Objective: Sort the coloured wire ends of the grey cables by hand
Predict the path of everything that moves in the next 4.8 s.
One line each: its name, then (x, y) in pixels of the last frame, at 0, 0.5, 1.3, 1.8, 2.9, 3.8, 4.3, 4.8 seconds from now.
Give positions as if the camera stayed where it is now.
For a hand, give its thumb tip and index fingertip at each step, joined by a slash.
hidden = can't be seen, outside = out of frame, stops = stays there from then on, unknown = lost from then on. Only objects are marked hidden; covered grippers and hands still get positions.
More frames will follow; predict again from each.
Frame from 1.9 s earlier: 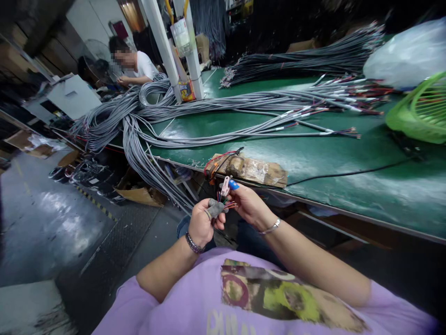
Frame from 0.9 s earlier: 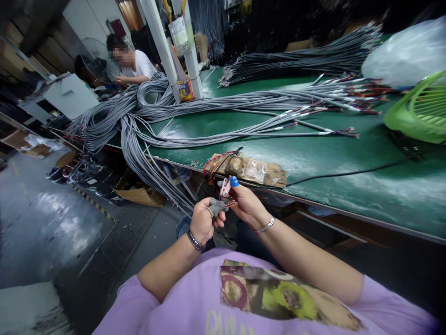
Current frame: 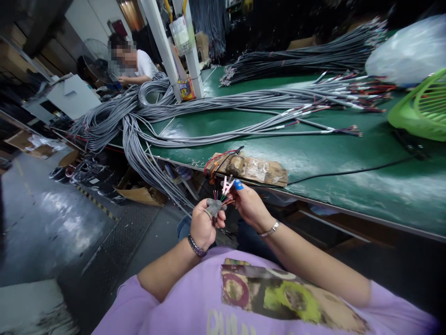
left hand: (220, 202)/(219, 207) (223, 201)/(221, 207) (220, 199)/(219, 203) (222, 202)/(220, 206) (225, 209)/(225, 214) stops
right hand: (235, 181)/(228, 190) (233, 177)/(225, 186) (236, 178)/(226, 188) (237, 177)/(224, 186) (238, 190)/(232, 197) (221, 203)/(225, 207) stops

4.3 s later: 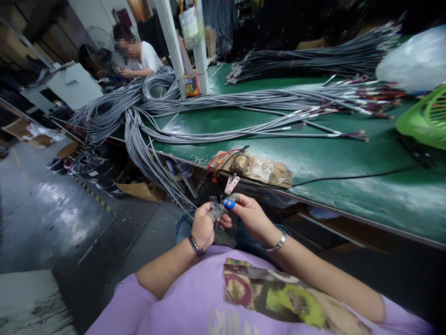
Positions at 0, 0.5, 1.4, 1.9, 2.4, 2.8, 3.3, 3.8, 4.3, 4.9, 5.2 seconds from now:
right hand: (224, 202)/(228, 206) (226, 200)/(227, 203) (227, 201)/(230, 204) (239, 179)/(231, 189) (236, 174)/(230, 185) (238, 186)/(230, 196) (231, 204)/(230, 206) (242, 179)/(230, 190) (238, 177)/(230, 186) (236, 178)/(230, 184) (238, 183)/(229, 192)

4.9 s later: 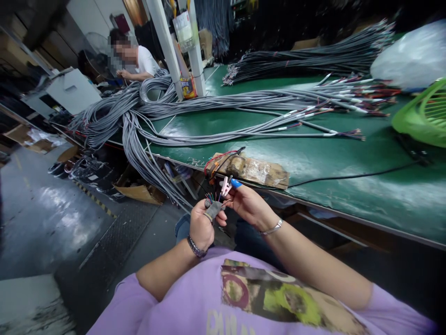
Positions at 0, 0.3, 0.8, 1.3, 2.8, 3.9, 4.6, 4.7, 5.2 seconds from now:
grey cable with fanned coloured wires: (215, 202) (214, 201) (219, 212) (215, 207) (214, 202) (215, 203) (219, 217) (218, 217) (216, 212)
left hand: (220, 203)/(221, 208) (218, 202)/(219, 207) (231, 216)/(227, 219) (221, 207)/(221, 213) (221, 203)/(221, 209) (221, 204)/(220, 212) (232, 223)/(228, 224) (231, 223)/(227, 223) (225, 215)/(226, 219)
right hand: (231, 180)/(226, 186) (233, 185)/(226, 194) (221, 211)/(225, 212) (229, 197)/(230, 202) (231, 179)/(224, 188) (237, 198)/(227, 202) (222, 213)/(223, 214) (220, 214)/(221, 214) (225, 209)/(226, 213)

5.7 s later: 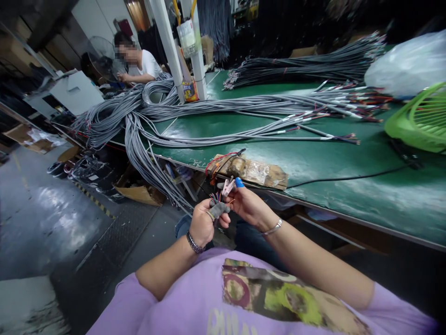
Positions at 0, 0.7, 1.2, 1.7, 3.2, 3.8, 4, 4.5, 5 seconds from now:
left hand: (225, 203)/(225, 210) (228, 202)/(227, 209) (226, 204)/(226, 212) (226, 201)/(226, 207) (220, 205)/(220, 212) (223, 200)/(223, 204) (224, 200)/(224, 205) (219, 203)/(218, 207) (221, 199)/(216, 199)
right hand: (234, 178)/(225, 188) (232, 176)/(226, 185) (238, 175)/(226, 186) (234, 176)/(227, 188) (222, 203)/(225, 206) (232, 177)/(226, 188) (232, 177)/(227, 188) (238, 177)/(229, 188) (234, 178)/(223, 187)

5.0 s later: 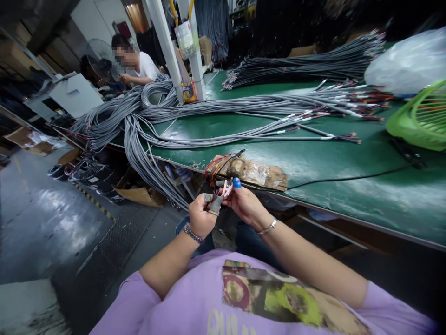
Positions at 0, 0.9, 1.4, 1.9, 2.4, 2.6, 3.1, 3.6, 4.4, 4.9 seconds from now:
grey cable with fanned coloured wires: (215, 197) (207, 202) (215, 233) stops
bunch of grey cables: (217, 141) (217, 141) (217, 141) (221, 139) (228, 144) (224, 145) (207, 145) (180, 216) (212, 226) (184, 213)
left hand: (221, 201)/(216, 201) (213, 203)/(212, 207) (212, 196)/(210, 189) (242, 145)/(243, 133) (236, 145)/(237, 136) (233, 148)/(233, 139) (215, 152)/(219, 142) (188, 223)/(188, 220) (238, 244)/(252, 236) (196, 214)/(204, 220)
right hand: (233, 179)/(223, 189) (244, 181)/(233, 192) (271, 174)/(265, 176) (284, 173)/(274, 173) (280, 176)/(271, 174) (281, 175)/(271, 173) (283, 175)/(276, 177) unknown

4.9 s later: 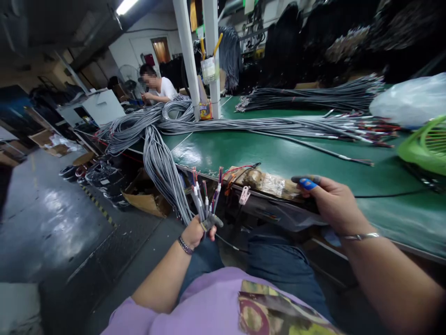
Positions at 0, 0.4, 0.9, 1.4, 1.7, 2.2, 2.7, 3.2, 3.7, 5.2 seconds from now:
bunch of grey cables: (203, 214) (212, 219) (196, 210) (205, 223) (224, 217) (220, 219) (219, 216) (226, 218) (224, 217) (220, 218)
left hand: (214, 217)/(220, 225) (229, 227)/(227, 225) (211, 214)/(215, 215) (223, 226)/(227, 227) (244, 219)/(245, 218) (239, 224)/(235, 236) (237, 218)/(235, 222) (243, 223)/(240, 231) (242, 221)/(240, 233) (237, 221)/(237, 230)
right hand: (300, 180)/(295, 181) (235, 227)/(233, 225) (247, 225)/(246, 225) (248, 227)/(246, 229) (251, 224)/(250, 229) (239, 219)/(243, 225) (242, 221)/(247, 227) (240, 214)/(240, 220) (239, 214)/(239, 219) (241, 220)/(244, 225)

